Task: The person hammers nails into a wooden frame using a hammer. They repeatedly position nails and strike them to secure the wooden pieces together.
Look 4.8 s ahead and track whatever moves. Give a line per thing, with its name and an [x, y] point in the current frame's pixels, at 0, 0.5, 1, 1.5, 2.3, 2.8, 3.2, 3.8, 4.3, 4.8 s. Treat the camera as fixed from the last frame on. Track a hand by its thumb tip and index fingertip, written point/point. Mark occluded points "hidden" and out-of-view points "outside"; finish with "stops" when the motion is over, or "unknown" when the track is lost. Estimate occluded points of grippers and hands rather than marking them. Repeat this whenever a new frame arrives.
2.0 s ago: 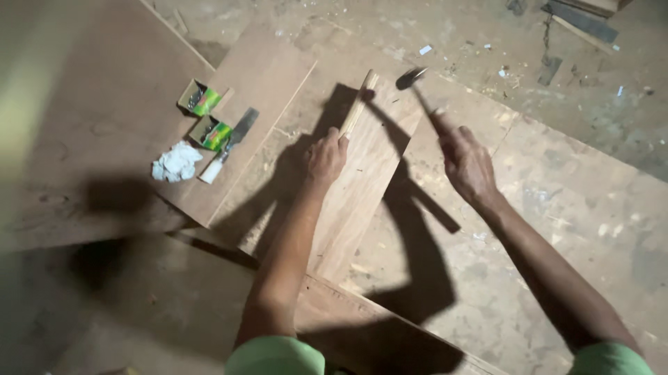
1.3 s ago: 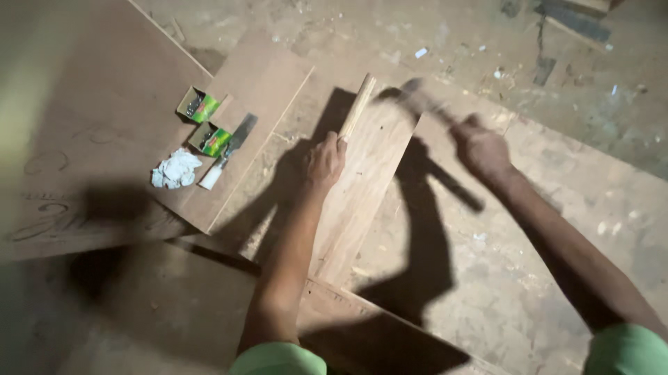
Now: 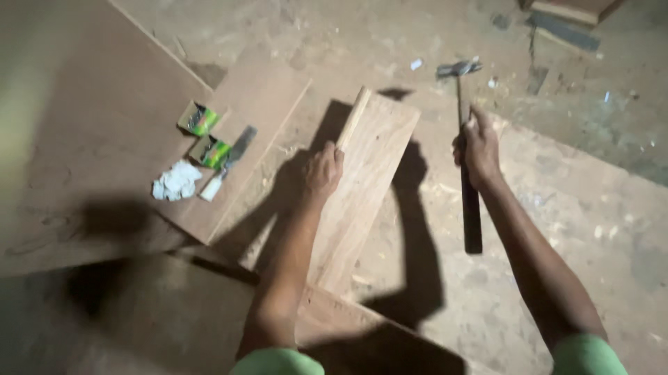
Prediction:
hammer with long wooden handle: [467, 135] [466, 143] [468, 242] [475, 281] [464, 306] [458, 324] [454, 232] [411, 209] [406, 254] [420, 227]
left hand: [340, 148]/[331, 144] [342, 146]/[335, 151] [354, 173]/[351, 164] [355, 187]/[357, 186] [323, 158]/[292, 126] [328, 181]/[320, 179] [326, 188]/[317, 184] [324, 186]/[317, 186] [323, 182]/[318, 178] [320, 185]/[318, 179]
right hand: [457, 134]/[457, 114] [457, 137]/[461, 114] [469, 250]/[464, 220] [479, 287]/[480, 259] [465, 314]/[473, 288] [459, 332]/[465, 296] [445, 231]/[447, 199] [417, 209]/[405, 181] [405, 251]/[367, 243] [418, 237]/[388, 215]

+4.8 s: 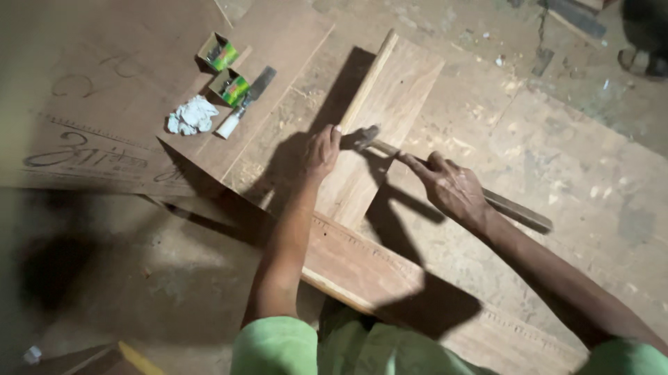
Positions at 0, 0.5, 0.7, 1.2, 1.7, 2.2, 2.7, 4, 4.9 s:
hammer with long wooden handle: [430, 170] [432, 151] [442, 136] [441, 138] [467, 137] [447, 137] [460, 153] [412, 228] [423, 241]
left hand: [334, 132]/[332, 127] [336, 136]/[337, 126] [338, 135]/[338, 125] [340, 139]/[339, 128] [339, 137]/[338, 128] [335, 138]/[332, 126] [340, 138]/[337, 128] [349, 121]/[345, 118] [352, 129]/[351, 121]
right hand: [426, 180]/[402, 157] [438, 158]/[428, 135] [445, 146]/[446, 122] [447, 133]/[439, 120] [452, 129]/[448, 114] [446, 137]/[440, 122] [440, 146]/[434, 122] [415, 228]/[405, 198] [415, 259]/[379, 244]

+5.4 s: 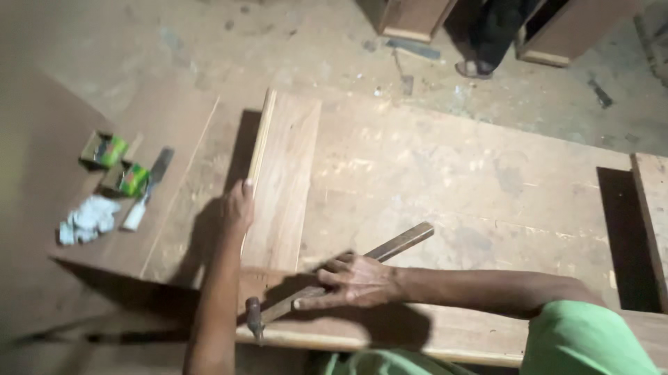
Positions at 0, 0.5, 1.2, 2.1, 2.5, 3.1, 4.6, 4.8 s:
hammer with long wooden handle: [324, 285] [348, 242] [336, 244] [343, 243] [341, 242] [332, 255] [355, 236] [353, 226]
left hand: [248, 180]/[245, 182] [250, 177]/[249, 182] [252, 201]/[247, 203] [250, 205]/[244, 208] stops
right hand: [329, 286]/[300, 299] [335, 260]/[310, 242] [345, 248]/[313, 244] [343, 239]/[327, 218] [338, 235]/[324, 220] [338, 251]/[315, 237] [349, 228]/[336, 209] [347, 227]/[334, 208]

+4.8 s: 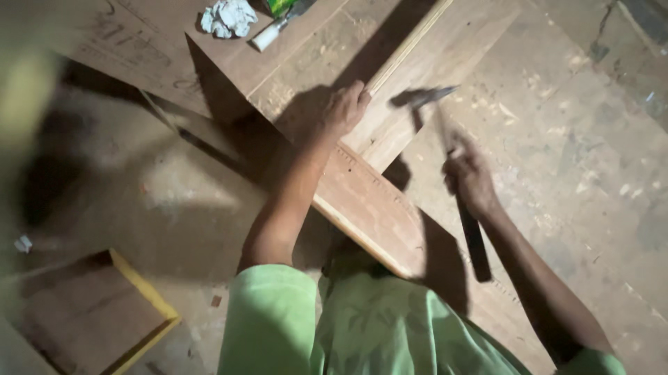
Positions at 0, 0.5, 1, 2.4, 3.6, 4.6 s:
hammer with long wooden handle: [454, 167] [419, 205] [503, 157] outside outside outside
left hand: [372, 89]/[363, 88] [372, 85]/[363, 88] [365, 87]/[369, 71] [503, 183]/[523, 169] outside outside
right hand: [449, 165]/[448, 139] [418, 219]/[387, 197] [499, 155]/[497, 147] outside outside outside

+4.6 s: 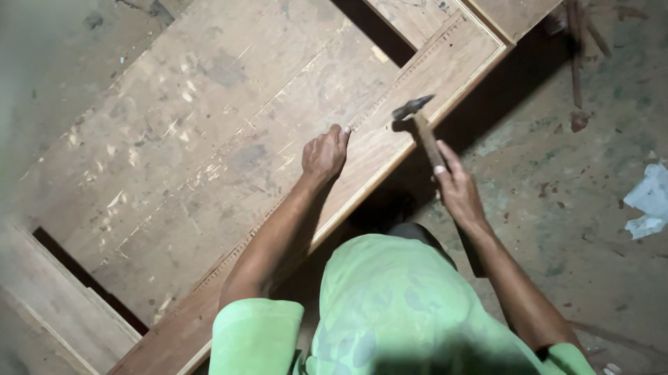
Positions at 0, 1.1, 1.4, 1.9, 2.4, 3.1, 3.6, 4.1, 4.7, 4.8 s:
hammer with long wooden handle: [440, 172] [439, 172] [439, 180] [440, 166] [468, 158] [453, 166] [436, 159] [421, 187] [450, 155] [446, 153]
right hand: [436, 170]/[441, 144] [440, 179]/[409, 153] [448, 173]/[416, 152] [448, 176]/[430, 154] [469, 149]/[475, 127] [453, 158]/[448, 155] [436, 175]/[423, 145] [430, 200]/[405, 168] [454, 176]/[434, 143] [449, 171]/[442, 138]

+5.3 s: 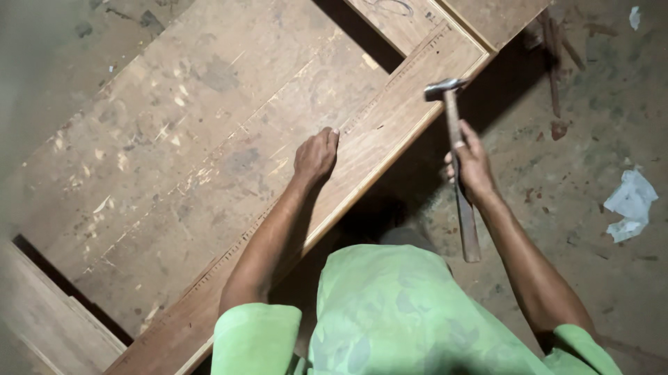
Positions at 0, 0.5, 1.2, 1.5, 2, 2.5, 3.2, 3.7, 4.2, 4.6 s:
hammer with long wooden handle: [458, 156] [436, 174] [417, 187] [424, 181] [450, 157] [459, 207] [490, 135] [458, 170] [420, 210] [388, 244]
left hand: [334, 132]/[332, 140] [334, 131]/[330, 140] [332, 128]/[332, 129] [334, 130]/[333, 131] [336, 131]/[333, 129] [391, 105]/[388, 93] [399, 38]/[395, 49] [216, 68]/[195, 62] [230, 234]/[231, 233] [235, 232]/[230, 238]
right hand: [457, 142]/[460, 121] [433, 165]/[432, 139] [429, 192]/[402, 172] [426, 193]/[405, 167] [453, 170]/[456, 142] [459, 209]/[464, 188] [486, 147]/[483, 131] unknown

